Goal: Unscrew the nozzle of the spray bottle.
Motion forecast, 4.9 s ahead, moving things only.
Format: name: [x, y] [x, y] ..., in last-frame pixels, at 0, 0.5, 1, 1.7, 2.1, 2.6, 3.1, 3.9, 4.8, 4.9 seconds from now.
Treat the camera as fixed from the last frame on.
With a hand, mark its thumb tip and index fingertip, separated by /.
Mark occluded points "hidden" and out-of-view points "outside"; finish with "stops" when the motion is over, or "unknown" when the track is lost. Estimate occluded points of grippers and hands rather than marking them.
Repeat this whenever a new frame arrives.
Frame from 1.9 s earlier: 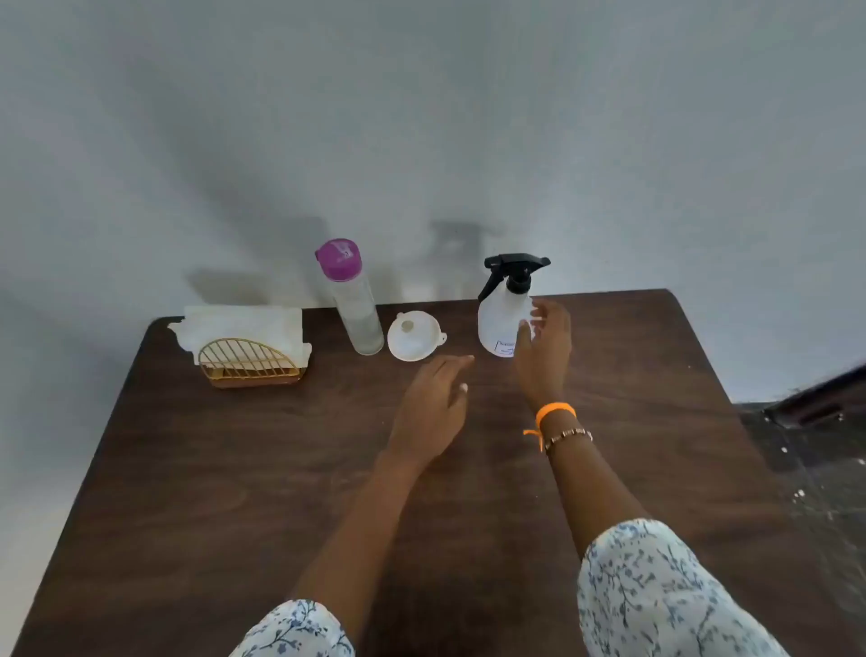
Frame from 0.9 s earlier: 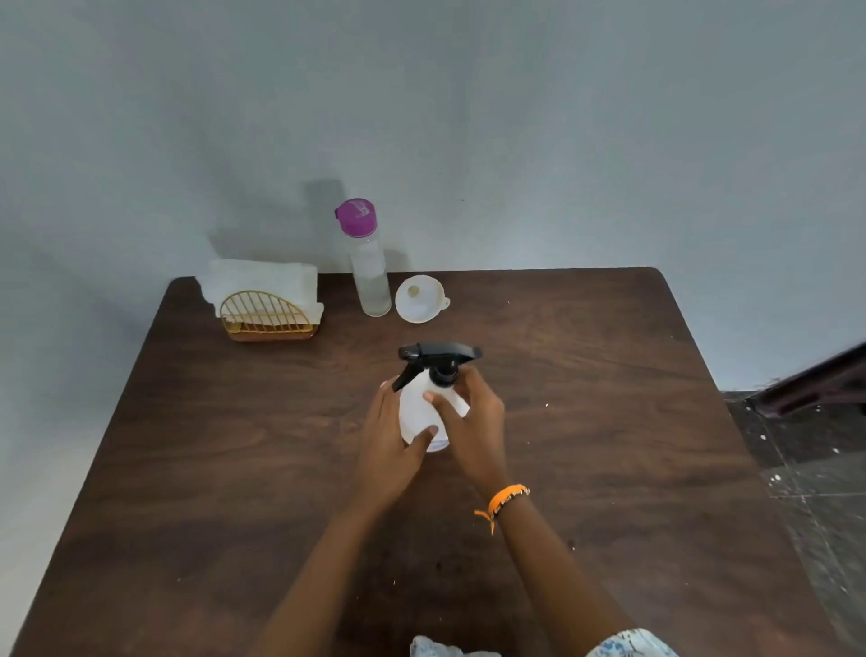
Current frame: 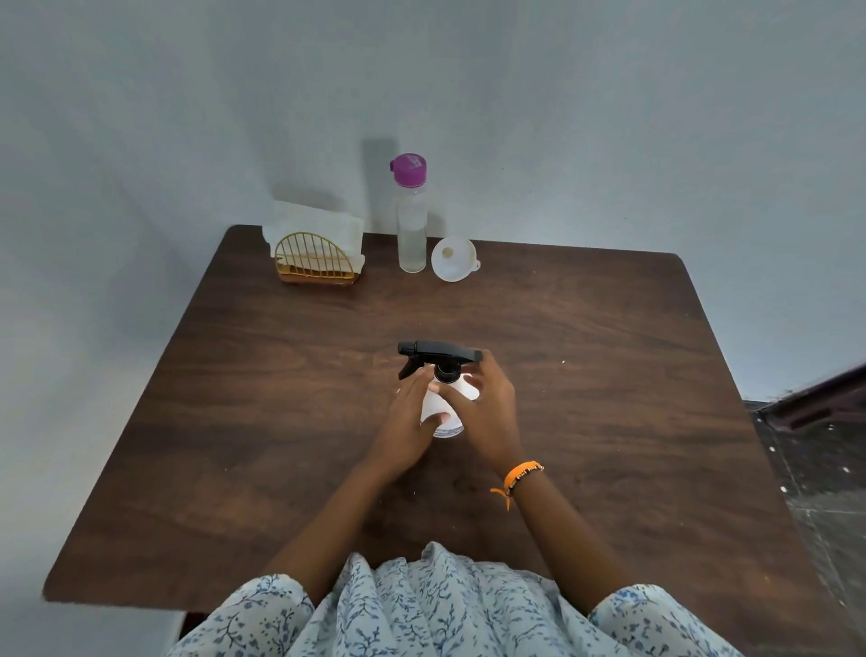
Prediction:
black spray nozzle with tube: [441, 356] [445, 359] [447, 366] [455, 367] [459, 361] [463, 358] [475, 363] [523, 302] [557, 266] [568, 263]
right hand: [431, 381]/[450, 359] [435, 376]/[454, 356] [438, 383]/[445, 355] [476, 398]/[458, 353] [443, 381]/[459, 342] [446, 384]/[466, 341] [444, 379]/[453, 348] [478, 329]/[490, 294] [506, 293]/[521, 252] [514, 290]/[533, 246]

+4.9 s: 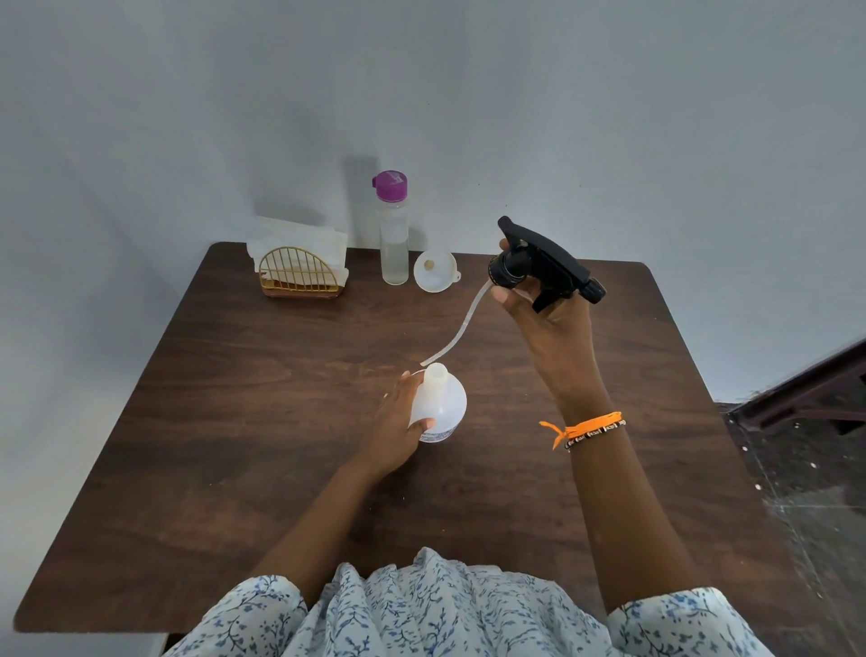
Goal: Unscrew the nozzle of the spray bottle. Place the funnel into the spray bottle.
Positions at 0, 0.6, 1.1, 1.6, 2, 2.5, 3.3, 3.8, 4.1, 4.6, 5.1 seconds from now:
black spray nozzle with tube: [543, 264] [560, 270] [574, 276] [539, 342] [502, 375] [486, 377] stops
white funnel: [434, 271] [434, 271] [434, 271] [434, 271] [434, 271] [434, 271] [434, 271] [429, 276] [440, 287] [459, 303] [462, 332]
left hand: [428, 417]/[417, 370] [428, 417]/[417, 371] [427, 418]/[417, 371] [430, 415]/[416, 371] [430, 416]/[416, 371] [429, 418]/[418, 371] [415, 324]/[421, 308] [420, 294]/[424, 283] [416, 300]/[422, 288] [412, 341]/[423, 338] [443, 383]/[442, 358]
right hand: [495, 291]/[510, 249] [513, 293]/[527, 253] [527, 295]/[536, 263] [513, 368]/[511, 361] [485, 404]/[488, 392] [505, 404]/[502, 391] [451, 296]/[447, 287] [449, 273]/[447, 267] [460, 279]/[455, 281] [477, 296]/[463, 283] [484, 316]/[465, 302]

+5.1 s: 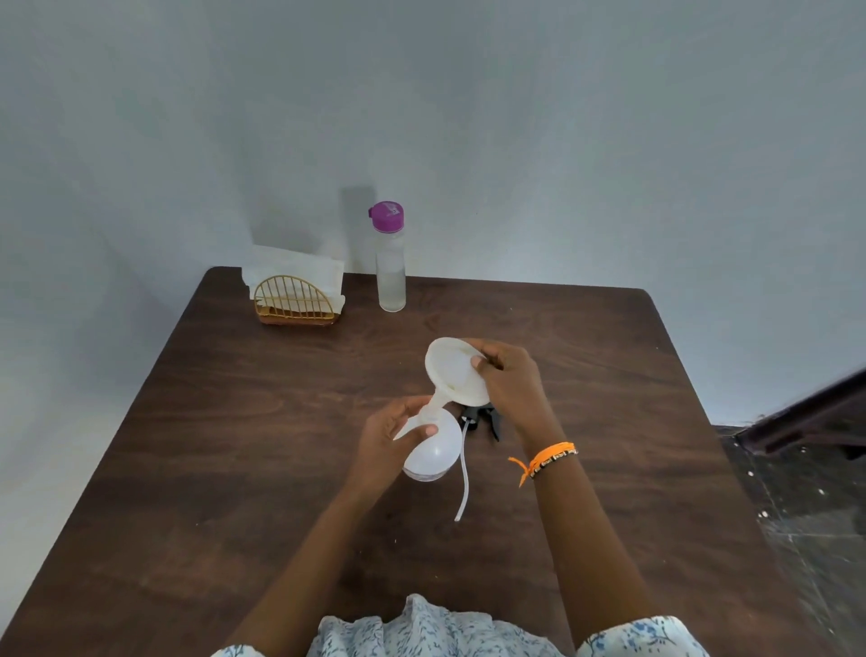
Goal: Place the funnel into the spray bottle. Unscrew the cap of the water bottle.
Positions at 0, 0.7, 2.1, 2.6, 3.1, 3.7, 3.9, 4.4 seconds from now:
white funnel: [456, 373] [432, 396] [440, 394] stops
clear water bottle: [390, 270] [390, 270] [390, 270] [398, 270] [425, 167] [494, 58] [494, 41] [493, 58]
purple bottle cap: [387, 215] [387, 215] [387, 215] [395, 217] [443, 35] outside outside outside
left hand: [436, 425]/[435, 399] [437, 427]/[437, 410] [376, 304]/[374, 288] [374, 301]/[375, 284] [430, 244]/[397, 205] [500, 192]/[460, 138] [503, 191]/[462, 130] [504, 201]/[456, 126]
right hand: [478, 355]/[459, 340] [459, 361]/[445, 344] [388, 266]/[403, 237] [386, 261]/[400, 237] [415, 126]/[445, 98] outside outside outside

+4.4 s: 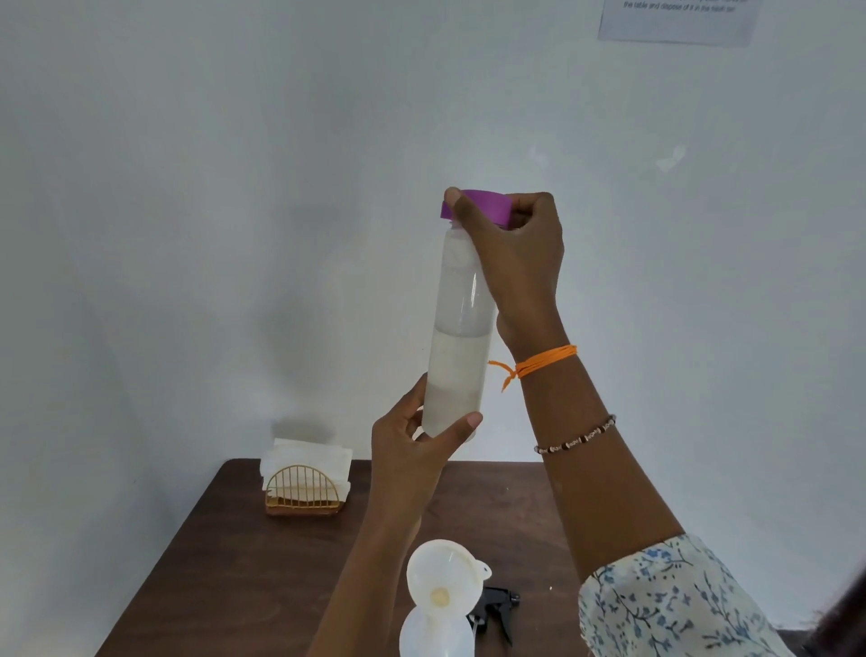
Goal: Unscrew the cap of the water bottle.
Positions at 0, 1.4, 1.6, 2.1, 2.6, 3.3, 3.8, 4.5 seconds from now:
clear water bottle: [463, 329] [470, 351] [472, 348] [469, 351] [470, 353] [464, 355] stops
purple bottle cap: [479, 209] [486, 230] [483, 225] [482, 229] [489, 230] [476, 235] [475, 239] [484, 243]
left hand: [478, 409]/[444, 366] [488, 438]/[452, 387] [492, 436]/[457, 388] [486, 437]/[451, 387] [485, 439]/[448, 389] [479, 439]/[443, 389] stops
right hand: [448, 188]/[493, 198] [470, 213]/[474, 206] [467, 221]/[500, 212] [508, 236]/[489, 223] [456, 226]/[494, 204] [498, 227]/[488, 225] [504, 228]/[502, 215] [452, 234]/[494, 199]

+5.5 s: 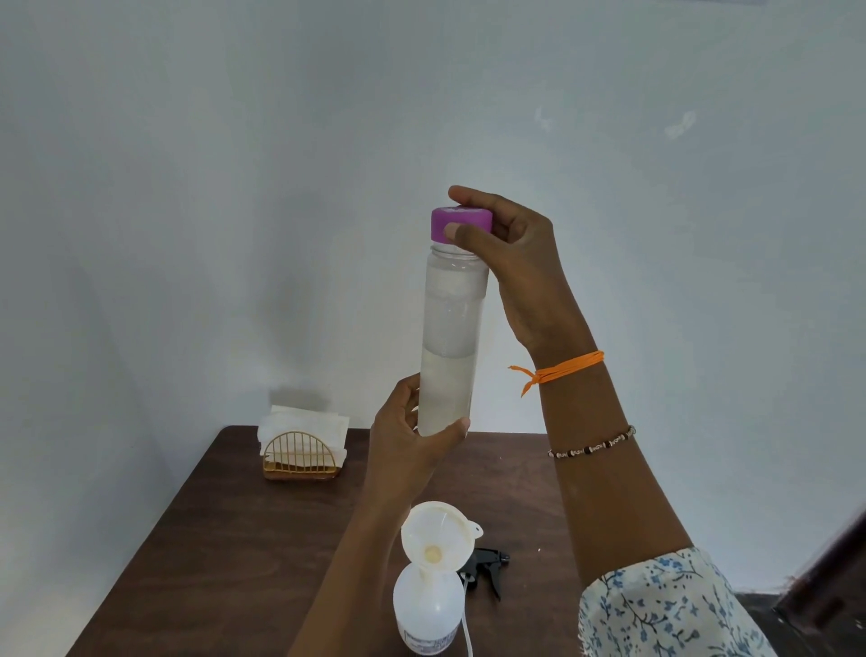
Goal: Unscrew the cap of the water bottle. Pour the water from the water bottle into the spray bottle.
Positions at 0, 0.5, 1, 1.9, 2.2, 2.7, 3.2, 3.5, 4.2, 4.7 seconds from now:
clear water bottle: [451, 341] [457, 355] [446, 364] [439, 386] [438, 389] [447, 389] [456, 395] [467, 396] [511, 497] [509, 540]
purple bottle cap: [461, 225] [484, 234] [528, 327] [527, 604] [531, 623] [524, 629] stops
left hand: [471, 414]/[433, 372] [469, 441]/[451, 399] [471, 444]/[445, 400] [463, 475]/[439, 428] [463, 477]/[439, 432] [468, 476]/[444, 430] [468, 474]/[446, 429] [476, 478]/[454, 435] [462, 572]/[419, 482] [462, 575]/[416, 495]
right hand: [449, 230]/[453, 192] [485, 238]/[462, 197] [545, 315]/[532, 299] [512, 613]/[534, 586] [514, 640]/[539, 604] [513, 522]/[522, 508] [437, 390]/[465, 355] [443, 386]/[469, 358] [481, 496]/[502, 450] [478, 544]/[494, 489]

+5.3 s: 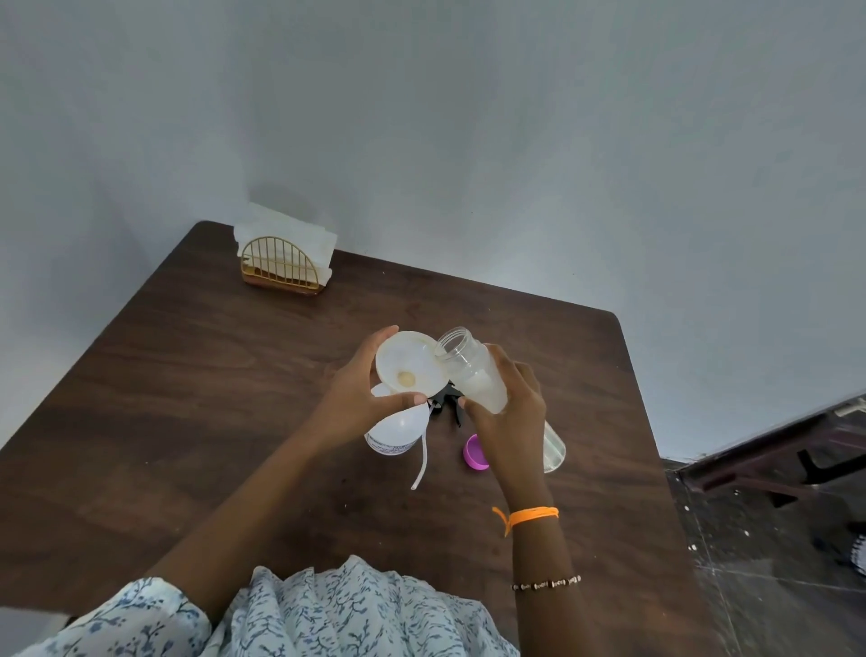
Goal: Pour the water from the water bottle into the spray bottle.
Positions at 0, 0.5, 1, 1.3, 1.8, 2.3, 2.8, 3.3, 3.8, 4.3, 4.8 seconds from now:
clear water bottle: [501, 398] [507, 393] [513, 389] [515, 387] [516, 384] stops
right hand: [464, 398]/[483, 345] [467, 396]/[481, 343] [470, 394]/[480, 341] [472, 394]/[477, 339] [466, 392]/[474, 339] stops

